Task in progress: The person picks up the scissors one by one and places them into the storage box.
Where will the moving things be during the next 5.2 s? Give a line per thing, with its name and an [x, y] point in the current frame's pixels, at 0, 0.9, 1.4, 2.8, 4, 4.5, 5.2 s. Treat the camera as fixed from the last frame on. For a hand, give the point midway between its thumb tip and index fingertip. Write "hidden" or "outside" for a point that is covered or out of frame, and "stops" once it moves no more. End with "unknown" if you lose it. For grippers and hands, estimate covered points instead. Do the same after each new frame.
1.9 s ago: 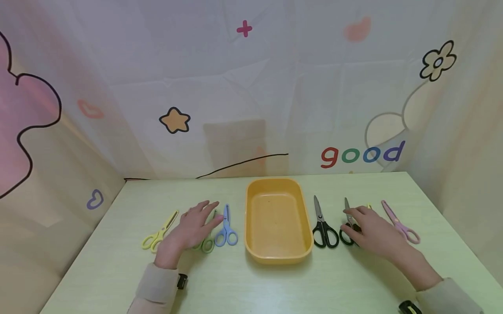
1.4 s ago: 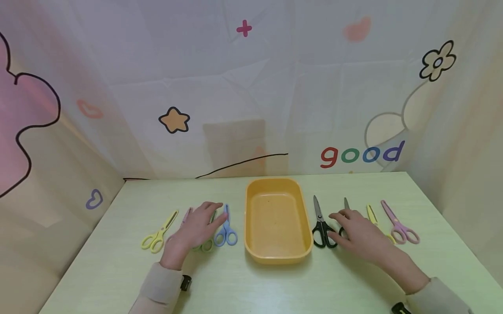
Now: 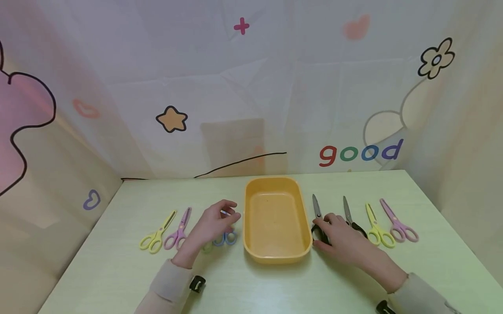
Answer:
black-handled scissors: [319, 219] [319, 220] [319, 219] [304, 200] [282, 212] [277, 217] [272, 220]
right hand: [312, 227] [310, 231] [310, 233] [296, 213] [276, 224] [272, 229] [265, 230]

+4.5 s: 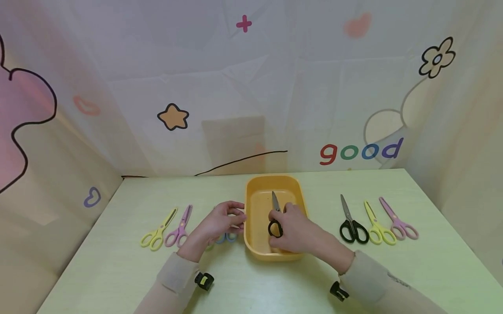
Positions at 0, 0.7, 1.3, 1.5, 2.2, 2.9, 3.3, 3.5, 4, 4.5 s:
black-handled scissors: [278, 215] [273, 218] [265, 219] [264, 219] stops
right hand: [273, 227] [266, 228] [261, 232] [259, 233] [257, 231] [267, 223] [274, 220] [278, 217] [296, 203] [313, 208]

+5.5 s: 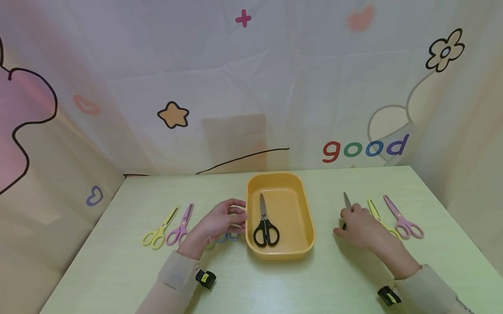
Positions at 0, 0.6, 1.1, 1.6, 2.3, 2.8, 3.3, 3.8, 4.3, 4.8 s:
black-handled scissors: [351, 216] [348, 216] [339, 215] [340, 215] [339, 215] [339, 211] [334, 203] [325, 195] [311, 196] [295, 200]
right hand: [334, 221] [333, 224] [324, 217] [326, 221] [325, 224] [325, 219] [321, 212] [313, 206] [300, 208] [286, 213]

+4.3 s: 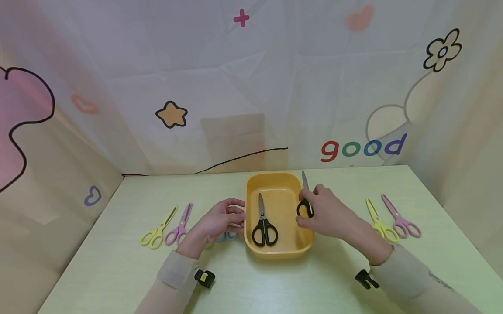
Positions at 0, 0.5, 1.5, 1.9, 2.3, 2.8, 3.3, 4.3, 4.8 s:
black-handled scissors: [309, 195] [293, 200] [284, 211] [285, 214] [285, 216] [286, 217] stops
right hand: [298, 207] [285, 213] [278, 223] [278, 226] [280, 228] [280, 228] [278, 227] [305, 208] [327, 211]

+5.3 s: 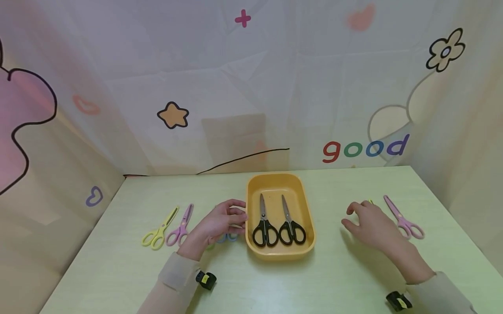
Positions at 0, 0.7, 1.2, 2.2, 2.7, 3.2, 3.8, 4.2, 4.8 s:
yellow scissors: [379, 221] [378, 220] [373, 219] [365, 217] [365, 217] [365, 217] [357, 212] [350, 205] [331, 199]
right hand: [341, 215] [355, 218] [349, 215] [348, 216] [351, 222] [352, 223] [343, 218] [337, 215] [321, 211]

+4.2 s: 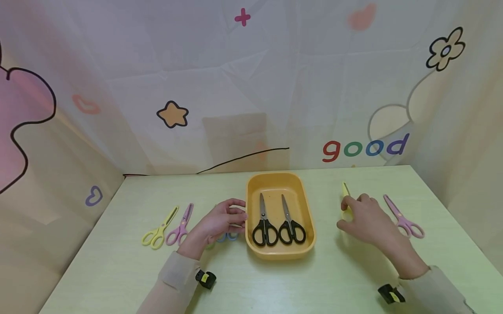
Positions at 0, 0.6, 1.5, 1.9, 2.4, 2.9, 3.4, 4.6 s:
yellow scissors: [350, 204] [331, 198] [309, 199] [303, 197] [296, 199] [290, 203] [288, 209] [291, 219]
right hand: [337, 214] [321, 210] [302, 212] [297, 212] [290, 213] [286, 217] [283, 221] [282, 225]

